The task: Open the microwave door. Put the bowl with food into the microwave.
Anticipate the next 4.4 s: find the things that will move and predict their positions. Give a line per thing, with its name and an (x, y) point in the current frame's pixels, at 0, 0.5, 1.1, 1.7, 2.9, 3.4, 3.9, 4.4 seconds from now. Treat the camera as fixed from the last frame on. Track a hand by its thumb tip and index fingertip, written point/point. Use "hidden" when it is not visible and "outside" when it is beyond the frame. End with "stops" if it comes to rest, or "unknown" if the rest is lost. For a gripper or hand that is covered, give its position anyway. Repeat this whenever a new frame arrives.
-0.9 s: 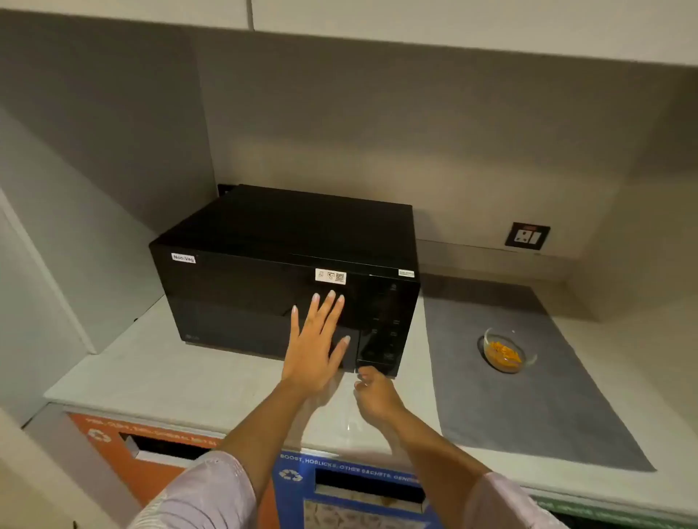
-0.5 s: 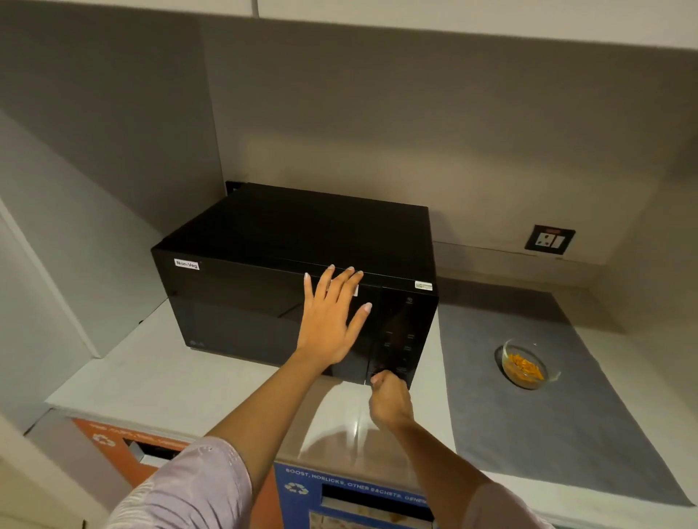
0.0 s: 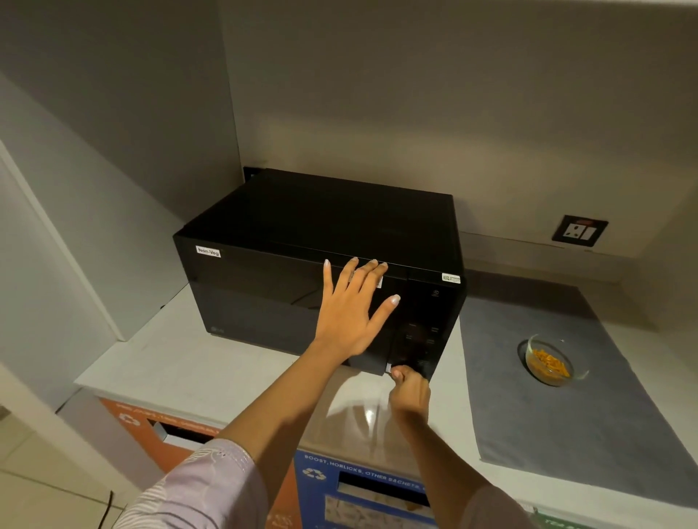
black microwave door: (292, 303) (292, 307) (291, 312) (178, 391) outside (241, 359) stops
left hand: (394, 294)/(383, 263) (394, 300)/(383, 265) (392, 321)/(377, 283) (214, 371)/(199, 384) (133, 380)/(117, 310) (324, 418)/(319, 371) (499, 410)/(485, 371) (563, 379)/(545, 348)
right hand: (404, 388)/(392, 376) (393, 382)/(393, 384) (394, 369)/(391, 381) (395, 369)/(392, 383) (388, 370)/(378, 379) (440, 395)/(422, 395) (557, 392)/(551, 397) (592, 384)/(600, 375)

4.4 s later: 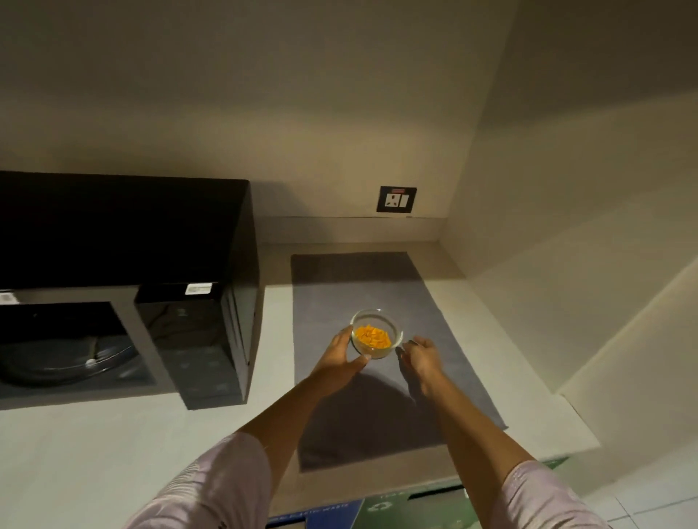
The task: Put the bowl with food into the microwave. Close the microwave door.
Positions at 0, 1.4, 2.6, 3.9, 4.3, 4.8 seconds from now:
small glass bowl with orange food: (374, 334) (255, 439) (20, 349) outside stops
left hand: (372, 355)/(359, 325) (250, 473)/(237, 428) (20, 369)/(4, 339) outside outside outside
right hand: (403, 348)/(410, 337) (282, 436)/(280, 430) (67, 339)/(63, 336) (63, 337)/(99, 313) outside outside

